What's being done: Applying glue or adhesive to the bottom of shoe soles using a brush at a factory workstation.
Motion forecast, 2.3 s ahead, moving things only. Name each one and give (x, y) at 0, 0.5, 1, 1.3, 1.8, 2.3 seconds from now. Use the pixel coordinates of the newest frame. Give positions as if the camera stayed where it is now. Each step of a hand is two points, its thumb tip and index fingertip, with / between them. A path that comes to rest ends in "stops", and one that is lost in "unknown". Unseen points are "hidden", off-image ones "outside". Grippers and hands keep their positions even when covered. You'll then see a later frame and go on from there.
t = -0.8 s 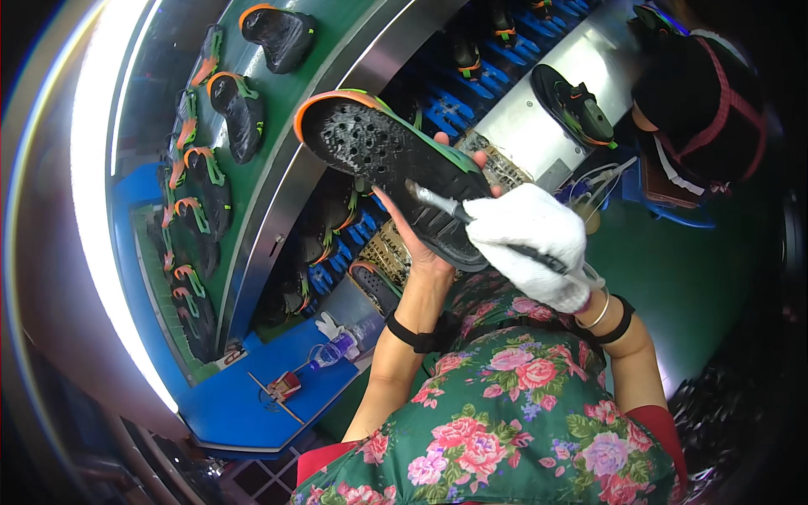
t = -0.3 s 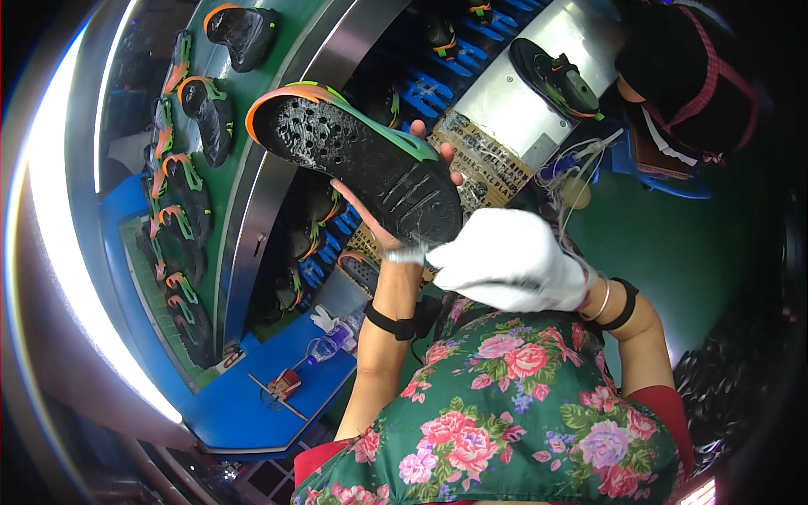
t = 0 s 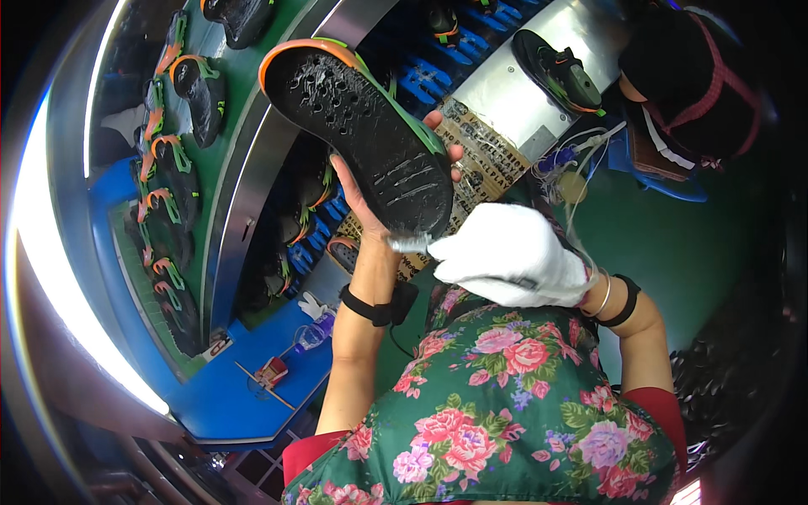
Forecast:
black shoe sole with orange and green trim: (366, 136) (418, 138) (461, 127) (460, 132) (482, 135) (510, 18)
glue brush with dark handle: (460, 256) (469, 267) (477, 257) (499, 238) (545, 96) (678, 149)
left hand: (316, 159)/(415, 106) (359, 166)/(447, 131) (397, 142)/(453, 130) (410, 132)/(468, 129) (438, 130)/(501, 128) (444, 11)/(524, 22)
right hand: (461, 275)/(446, 269) (474, 285)/(461, 282) (479, 275)/(465, 270) (494, 246)/(488, 233) (541, 116)/(528, 103) (679, 159)/(686, 155)

